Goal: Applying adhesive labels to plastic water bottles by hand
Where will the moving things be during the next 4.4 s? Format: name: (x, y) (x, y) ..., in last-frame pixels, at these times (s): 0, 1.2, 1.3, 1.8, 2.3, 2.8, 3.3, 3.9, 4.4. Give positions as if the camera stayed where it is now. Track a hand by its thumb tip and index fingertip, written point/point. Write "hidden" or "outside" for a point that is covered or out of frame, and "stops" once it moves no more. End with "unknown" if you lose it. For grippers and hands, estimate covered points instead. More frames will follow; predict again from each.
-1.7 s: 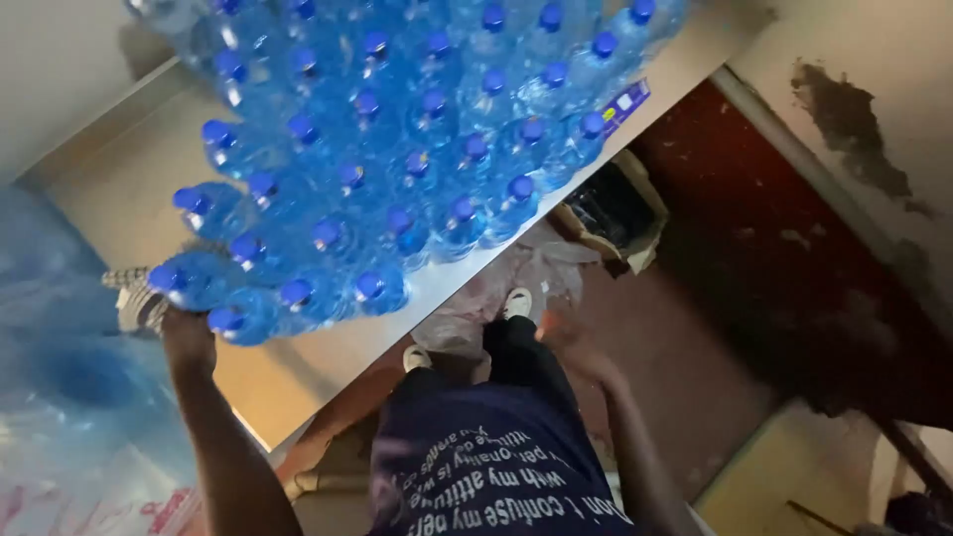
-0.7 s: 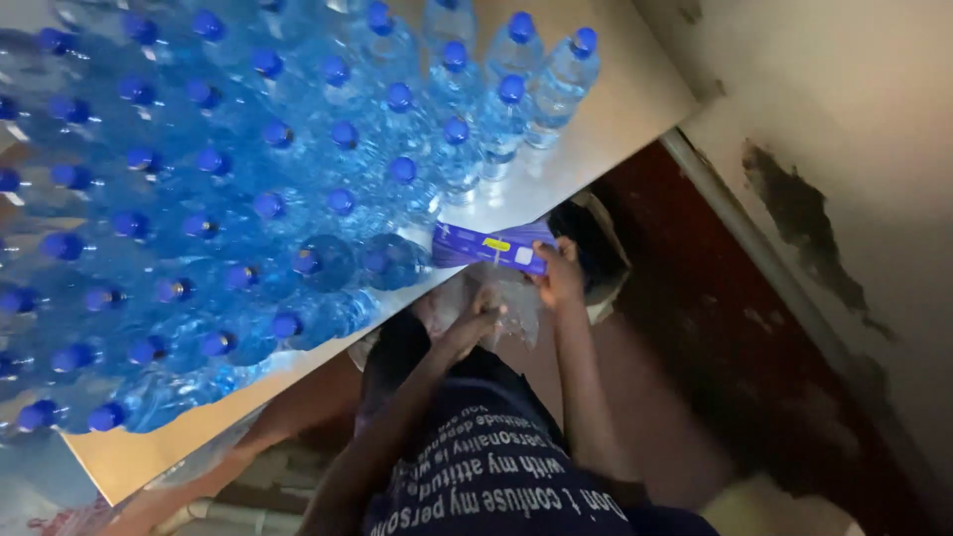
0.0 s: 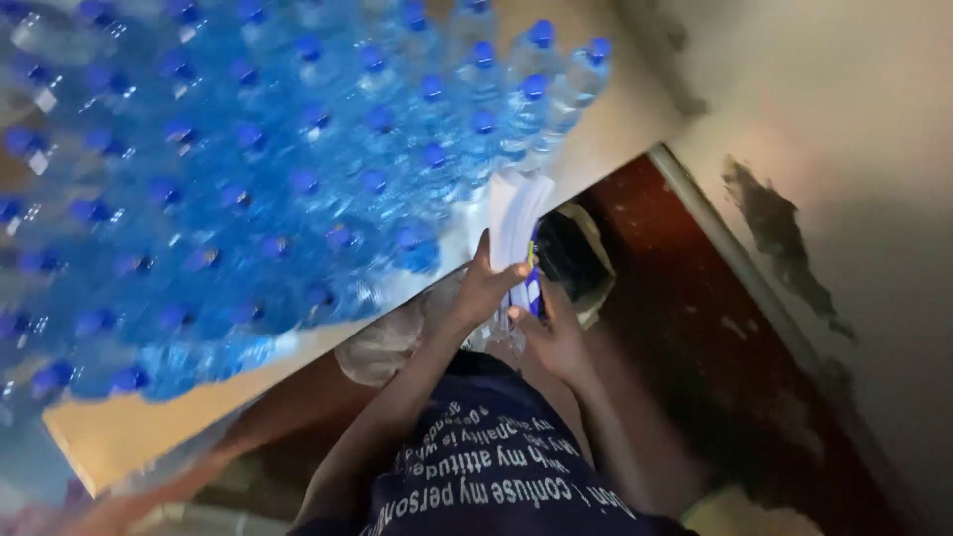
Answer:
thick stack of white-backed labels: (515, 238) (287, 344) (247, 357) (90, 452) (107, 413) (120, 412) stops
thin stack of purple labels: hidden (394, 364) (385, 369) (382, 379) (271, 376) (217, 425) (151, 427) (306, 399) (541, 226)
purple adhesive label: hidden hidden hidden hidden hidden hidden (246, 396) (499, 350) (633, 278)
left hand: (537, 261)/(515, 226) (322, 347)/(301, 315) (268, 355)/(256, 324) (64, 444)/(67, 433) (120, 407)/(120, 411) (148, 455)/(173, 446) (102, 442)/(102, 444) (284, 387)/(281, 377) (561, 209)/(564, 205)
right hand: (491, 300)/(509, 259) (400, 396)/(402, 381) (411, 401)/(417, 387) (418, 392)/(420, 381) (297, 410)/(320, 386) (270, 413)/(291, 417) (285, 419)/(287, 401) (454, 363)/(461, 350) (603, 314)/(597, 305)

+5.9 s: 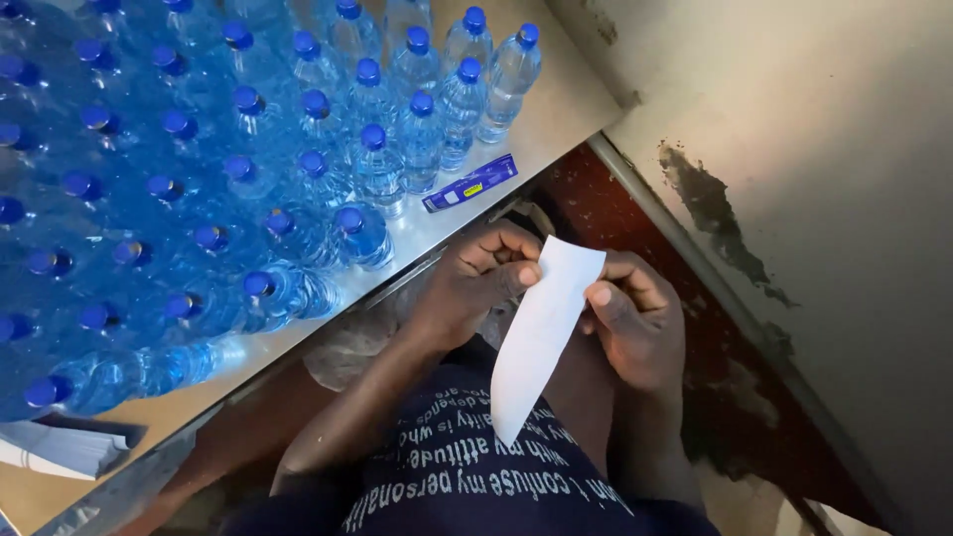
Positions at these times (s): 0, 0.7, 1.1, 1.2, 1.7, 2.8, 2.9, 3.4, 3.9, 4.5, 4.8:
purple adhesive label: (542, 331) (540, 304) (505, 291) (456, 311) (462, 277) (480, 278) (450, 277) (462, 337) (513, 321) (570, 170) (555, 151)
white backing strip: hidden hidden (375, 246) (340, 235) (441, 292) hidden hidden hidden hidden hidden hidden
blue-capped water bottle: (362, 237) (362, 237) (362, 237) (362, 237) (362, 237) (362, 237) (362, 237) (362, 237) (383, 226) (564, 112) (569, 88)
left hand: (539, 267)/(544, 262) (520, 298)/(518, 294) (312, 237)/(325, 236) (285, 238)/(297, 230) (441, 270)/(441, 262) (457, 306)/(465, 281) (452, 280)/(460, 281) (449, 310)/(446, 310) (410, 237)/(357, 225) (572, 137)/(544, 124) (562, 166)/(525, 136)
right hand: (598, 285)/(583, 284) (515, 341)/(558, 267) (504, 293)/(519, 287) (477, 311)/(487, 305) (469, 283)/(475, 260) (510, 333)/(505, 312) (488, 352)/(477, 327) (503, 319)/(507, 304) (557, 290)/(567, 285) (607, 180)/(601, 180) (594, 163)/(595, 165)

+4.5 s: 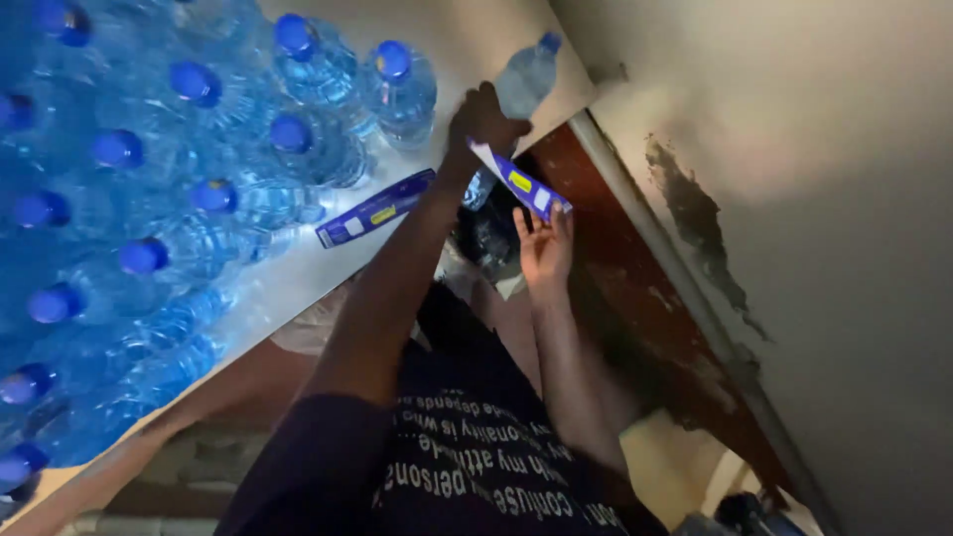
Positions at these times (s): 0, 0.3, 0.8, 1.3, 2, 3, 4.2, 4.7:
purple adhesive label: (520, 182) (500, 157) (491, 179) (560, 190) (605, 196) (567, 171) (464, 163) (467, 151)
blue-capped water bottle: (511, 107) (505, 95) (519, 109) (510, 106) (303, 328) (204, 338) stops
blue-capped water bottle: (401, 92) (401, 92) (401, 92) (401, 92) (401, 92) (429, 55) (439, 94) (439, 94)
left hand: (529, 129)/(496, 103) (503, 186)/(462, 134) (486, 161)/(466, 159) (510, 184)/(477, 133) (354, 326)/(287, 307) (458, 86)/(398, 62) (426, 163)/(415, 169) (424, 144)/(424, 144)
right hand: (561, 205)/(561, 191) (549, 177)/(551, 178) (541, 193)/(542, 194) (608, 215)/(588, 195) (646, 215)/(633, 189) (650, 155)/(653, 150) (528, 128)/(529, 130) (529, 119)/(527, 125)

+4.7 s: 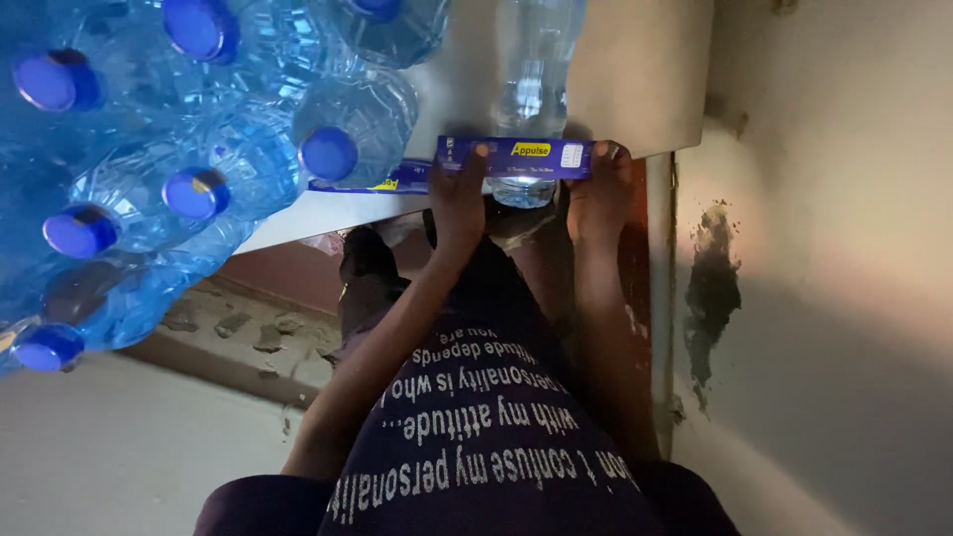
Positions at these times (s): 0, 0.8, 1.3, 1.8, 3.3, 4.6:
purple adhesive label: (521, 156) (486, 159) (487, 156) (486, 160) (543, 281) hidden
blue-capped water bottle: (533, 82) (510, 80) (491, 91) (491, 100) (716, 200) hidden
left hand: (478, 139)/(477, 134) (460, 133)/(456, 135) (465, 148)/(471, 145) (451, 142)/(471, 135) (583, 310)/(550, 186) (350, 322)/(349, 321)
right hand: (605, 143)/(599, 149) (546, 143)/(529, 137) (514, 156)/(512, 142) (523, 168)/(506, 151) (644, 270)/(648, 131) unknown

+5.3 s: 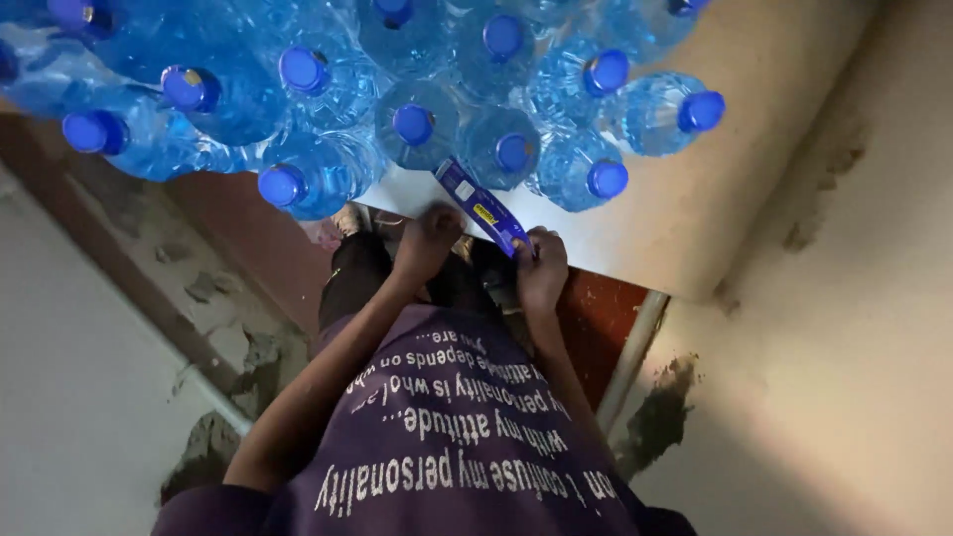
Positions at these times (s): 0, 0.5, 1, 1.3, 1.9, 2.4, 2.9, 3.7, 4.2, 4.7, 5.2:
thin stack of purple labels: (482, 208) (483, 220) (500, 200) stops
purple adhesive label: hidden (541, 223) (527, 268) (532, 297) (528, 337) (521, 273) (457, 258) (456, 290) (696, 254) (497, 338) (629, 337)
white backing strip: hidden hidden hidden hidden hidden (409, 284) (400, 302) (406, 293) (261, 315) hidden hidden
left hand: (462, 224)/(459, 217) (468, 229)/(470, 214) (549, 239)/(563, 227) (559, 263)/(564, 252) (540, 337)/(546, 321) (355, 228)/(363, 224) (406, 242)/(391, 223) (397, 240)/(387, 241) (449, 322)/(449, 280) (515, 322)/(515, 343) (576, 210)/(535, 130)
right hand: (515, 236)/(525, 240) (575, 237)/(574, 234) (580, 258)/(567, 259) (598, 308)/(612, 282) (568, 329)/(570, 315) (526, 286)/(545, 277) (443, 297)/(448, 247) (485, 302)/(485, 290) (654, 339)/(644, 330) (547, 357)/(596, 295) (710, 391)/(714, 391)

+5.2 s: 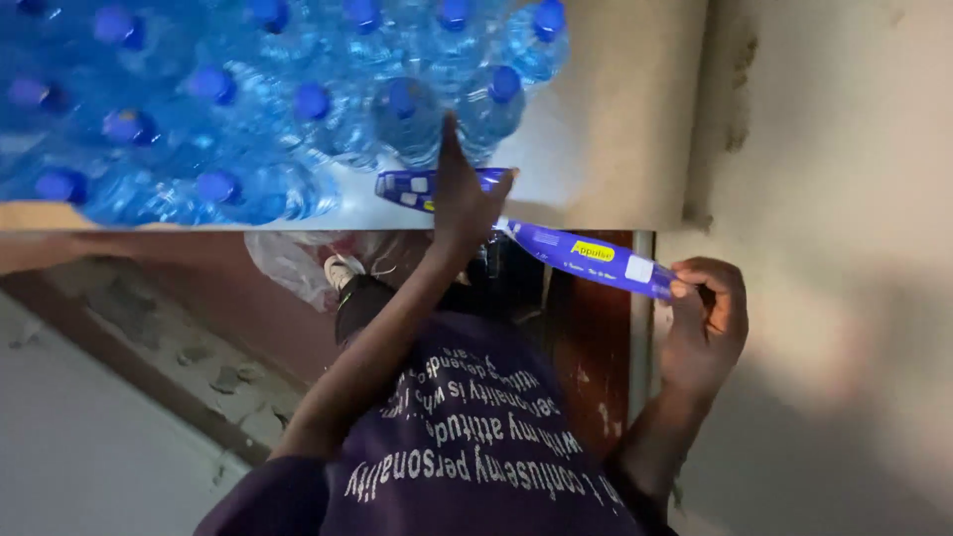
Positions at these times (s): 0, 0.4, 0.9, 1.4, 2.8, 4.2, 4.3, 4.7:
blue-capped water bottle: (488, 109) (555, 147) (590, 144) (573, 158) (563, 169) (559, 162) (567, 165) (639, 196)
purple adhesive label: (588, 258) (603, 304) (557, 213) (540, 201) (534, 189) (541, 198) (545, 205) (591, 245)
left hand: (510, 170)/(447, 113) (545, 182)/(523, 122) (592, 167)/(563, 145) (547, 192)/(525, 181) (531, 173)/(506, 177) (532, 184)/(526, 191) (529, 188)/(515, 182) (567, 202)/(572, 193)
right hand: (677, 277)/(682, 277) (682, 317)/(718, 306) (621, 234)/(624, 236) (594, 228)/(599, 231) (578, 199)/(577, 199) (563, 131)/(567, 130) (578, 139)/(570, 142) (694, 186)/(647, 125)

